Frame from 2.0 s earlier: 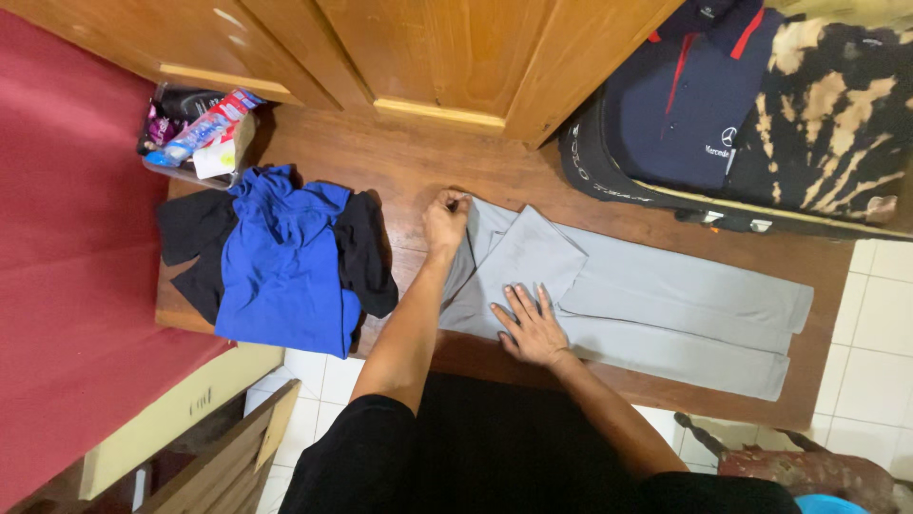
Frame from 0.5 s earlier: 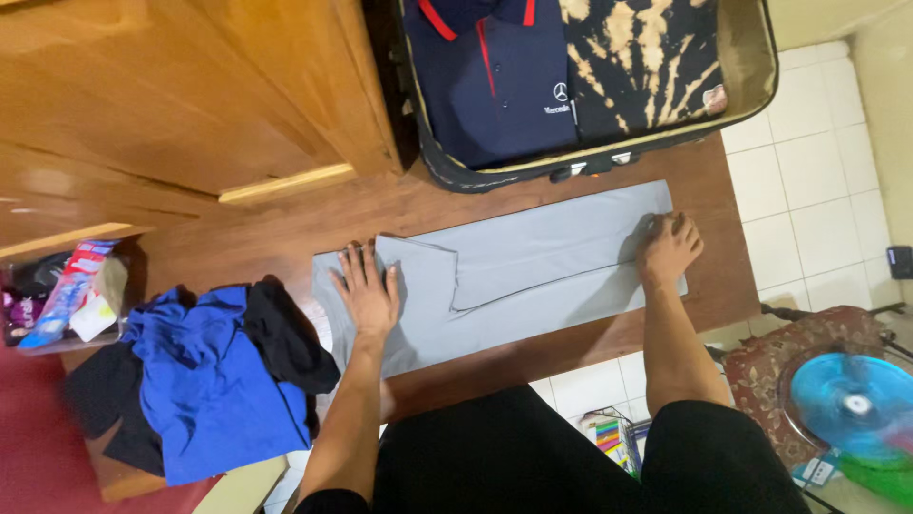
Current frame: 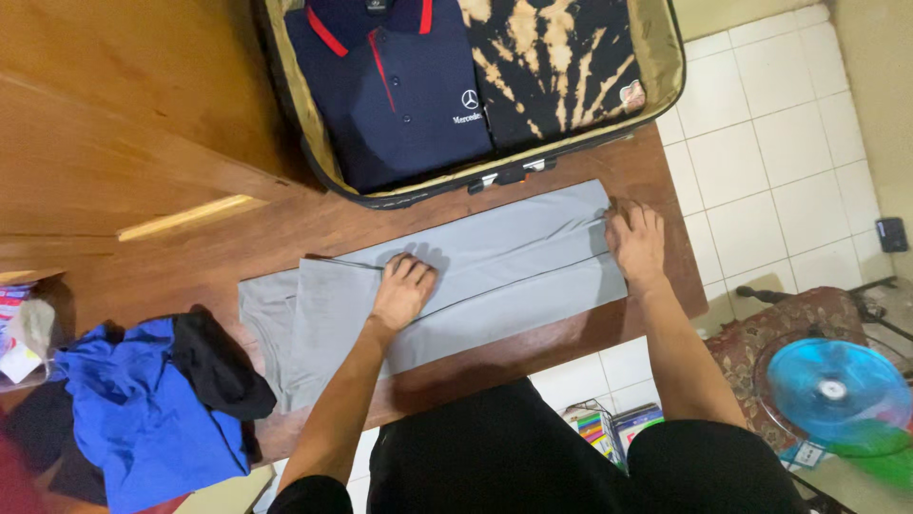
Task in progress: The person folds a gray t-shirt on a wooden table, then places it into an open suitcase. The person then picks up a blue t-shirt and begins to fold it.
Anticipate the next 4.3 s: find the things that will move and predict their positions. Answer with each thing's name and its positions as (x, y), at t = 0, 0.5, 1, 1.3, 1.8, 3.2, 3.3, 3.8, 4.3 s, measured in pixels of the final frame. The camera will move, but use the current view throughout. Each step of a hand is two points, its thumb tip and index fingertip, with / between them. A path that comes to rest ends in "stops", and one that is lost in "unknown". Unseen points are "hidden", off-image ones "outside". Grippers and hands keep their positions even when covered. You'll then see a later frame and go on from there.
gray t-shirt: (445, 290) (454, 285) (456, 289) (431, 287) (430, 285) (501, 284) (497, 286) (490, 289) (486, 289)
left hand: (430, 285)/(434, 274) (421, 284)/(432, 269) (483, 250)/(487, 227) (494, 251)/(494, 218) (497, 250)/(495, 217) (336, 390)/(325, 385) (327, 388)/(320, 388) (392, 369)/(359, 354) (386, 371)/(340, 361)
right hand: (609, 229)/(608, 216) (619, 237)/(614, 224) (546, 229)/(541, 198) (571, 210)/(579, 177) (573, 222)/(586, 186) (456, 368)/(431, 346) (456, 376)/(431, 354) (456, 382)/(429, 357) (376, 362)/(345, 342)

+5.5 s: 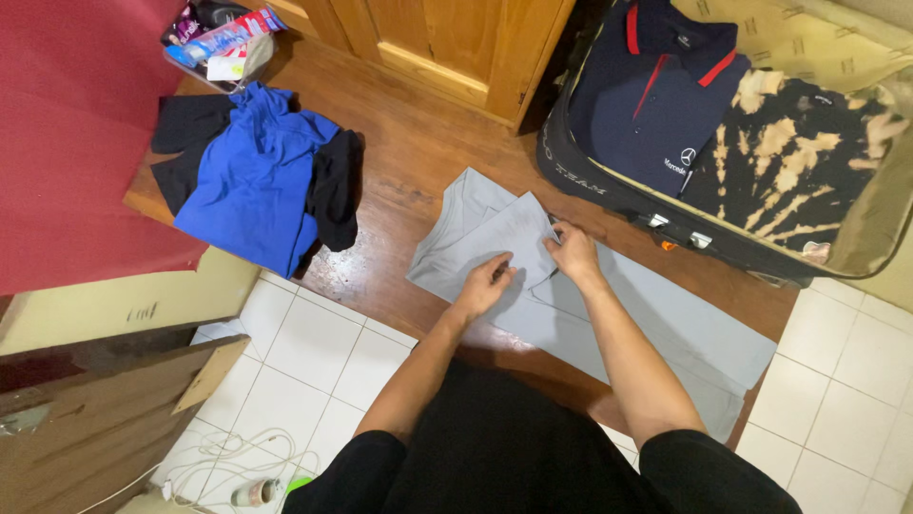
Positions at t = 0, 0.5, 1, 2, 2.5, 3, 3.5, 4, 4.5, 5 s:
gray t-shirt: (578, 300) (598, 293) (603, 287) (560, 287) (559, 278) (555, 278) (546, 278) (548, 277) (535, 272) (537, 273)
left hand: (513, 271)/(511, 255) (460, 233)/(492, 242) (480, 257)/(473, 242) (463, 263)/(445, 221) (512, 295)/(511, 252) (660, 383)/(683, 370) (695, 391)/(705, 373) (681, 377)/(678, 354) (636, 345)/(624, 331) (667, 317)/(680, 297)
right hand: (543, 242)/(554, 227) (532, 294)/(517, 279) (557, 292)/(553, 274) (574, 357)/(602, 329) (686, 389)/(725, 380) (690, 380)/(707, 382) (719, 373)/(710, 369) (705, 320)/(717, 310) (678, 328)/(678, 316) (653, 388)/(662, 380)

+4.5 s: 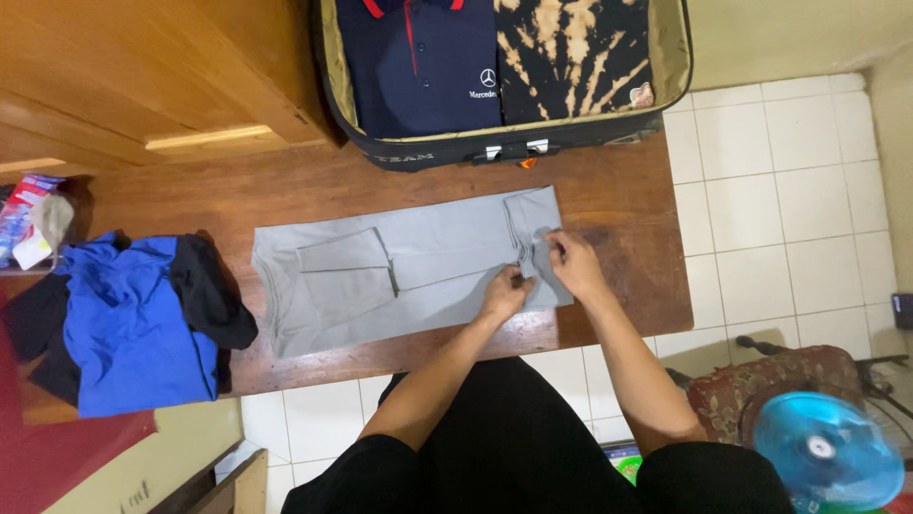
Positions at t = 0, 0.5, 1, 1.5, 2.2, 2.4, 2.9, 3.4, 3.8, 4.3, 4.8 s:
left hand: (534, 281)/(523, 273) (541, 243)/(542, 219) (555, 239)/(555, 213) (558, 239)/(557, 205) (510, 218)/(491, 186) (531, 240)/(525, 206) (537, 262)/(535, 226) (533, 331)/(532, 287) (540, 274)/(534, 237) (538, 256)/(529, 219) (507, 309)/(506, 271)
right hand: (552, 248)/(548, 237) (562, 310)/(564, 299) (535, 280)/(554, 252) (541, 320)/(572, 297) (534, 222)/(547, 190) (535, 225)/(553, 192) (564, 317)/(577, 291) (554, 297)/(568, 297) (568, 229)/(572, 228) (558, 192)/(566, 193) (584, 284)/(600, 281)

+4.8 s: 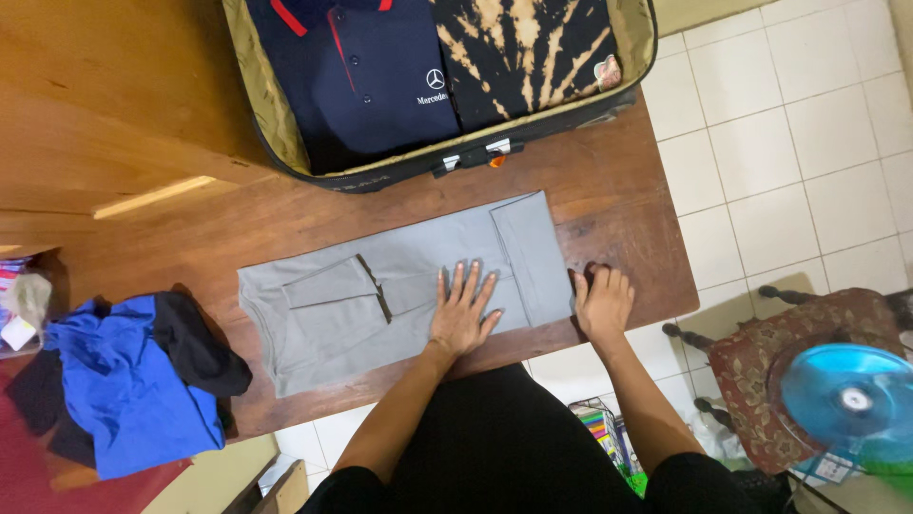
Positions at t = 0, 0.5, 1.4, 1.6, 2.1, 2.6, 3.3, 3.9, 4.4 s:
gray t-shirt: (408, 293) (406, 286) (315, 345) (302, 364) (305, 355) (300, 363) (231, 330) (370, 300) (361, 290)
left hand: (498, 314)/(491, 274) (556, 311)/(559, 271) (352, 381)/(347, 368) (298, 421)/(308, 414) (270, 420)/(275, 417) (261, 425)/(248, 434) (171, 416)/(147, 411) (296, 259)/(286, 255) (380, 351)/(373, 325)
right hand: (575, 276)/(591, 269) (566, 288)/(571, 272) (413, 251)/(410, 241) (304, 288)/(301, 280) (235, 314)/(239, 299) (233, 315)/(233, 300) (342, 273)/(335, 254) (407, 223)/(411, 207) (388, 343)/(381, 317)

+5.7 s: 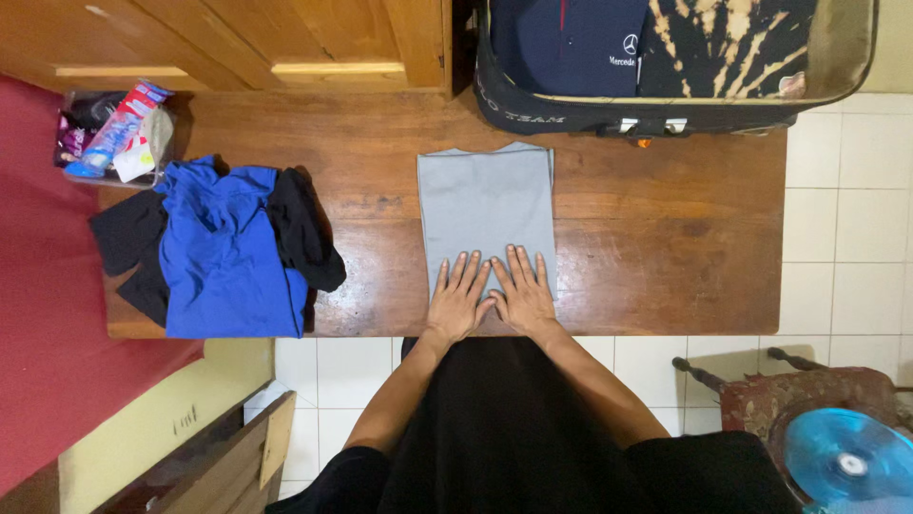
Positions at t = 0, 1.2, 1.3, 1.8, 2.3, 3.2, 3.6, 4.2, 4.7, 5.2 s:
gray t-shirt: (488, 226) (479, 230) (480, 230) (480, 232) (479, 230) (473, 241) (478, 232) (478, 217) (477, 221) (485, 229)
left hand: (494, 300)/(486, 261) (419, 170)/(408, 169) (419, 168)/(409, 169) (414, 173)/(409, 154) (419, 172)/(406, 171) (404, 231)/(403, 220) (408, 178)/(411, 181) (421, 160)/(412, 171) (420, 174)/(407, 175) (439, 284)/(426, 285)
right hand: (490, 292)/(495, 258) (526, 167)/(538, 162) (527, 167)/(537, 164) (533, 174)/(533, 152) (530, 172)/(533, 151) (555, 227)/(556, 215) (546, 180)/(549, 172) (529, 157)/(546, 136) (529, 169)/(548, 150) (541, 277)/(561, 254)

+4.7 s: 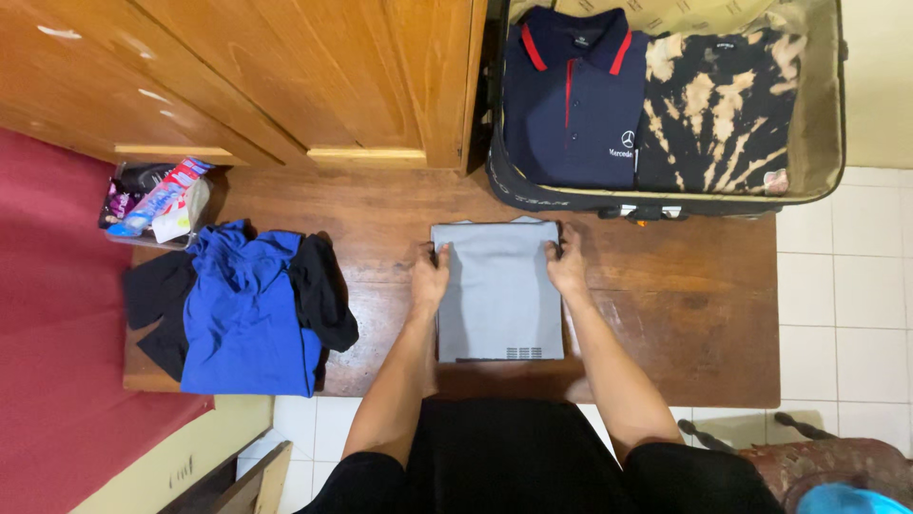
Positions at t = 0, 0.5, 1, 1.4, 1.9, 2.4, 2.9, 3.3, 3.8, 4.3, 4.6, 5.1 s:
gray t-shirt: (498, 290) (505, 297) (504, 299) (505, 295) (508, 298) (510, 300) (493, 290) (506, 296) (504, 303) stops
left hand: (445, 245)/(432, 245) (459, 351)/(447, 351) (469, 361)/(463, 343) (492, 374)/(480, 332) (509, 302)/(503, 272) (486, 272)/(455, 237) (561, 263)/(568, 236) (562, 267)/(569, 235) (510, 263)/(496, 230) (449, 266)/(458, 242) (441, 269)/(454, 245) (444, 254)/(439, 238)
right hand: (548, 242)/(565, 225) (561, 347)/(579, 324) (531, 357)/(539, 330) (540, 361)/(555, 325) (523, 296)/(528, 263) (538, 263)/(559, 231) (531, 317)/(560, 293) (548, 374)/(584, 352) (515, 259)/(517, 230) (486, 288)/(484, 257) (449, 361)/(431, 333) (504, 332)/(499, 319)

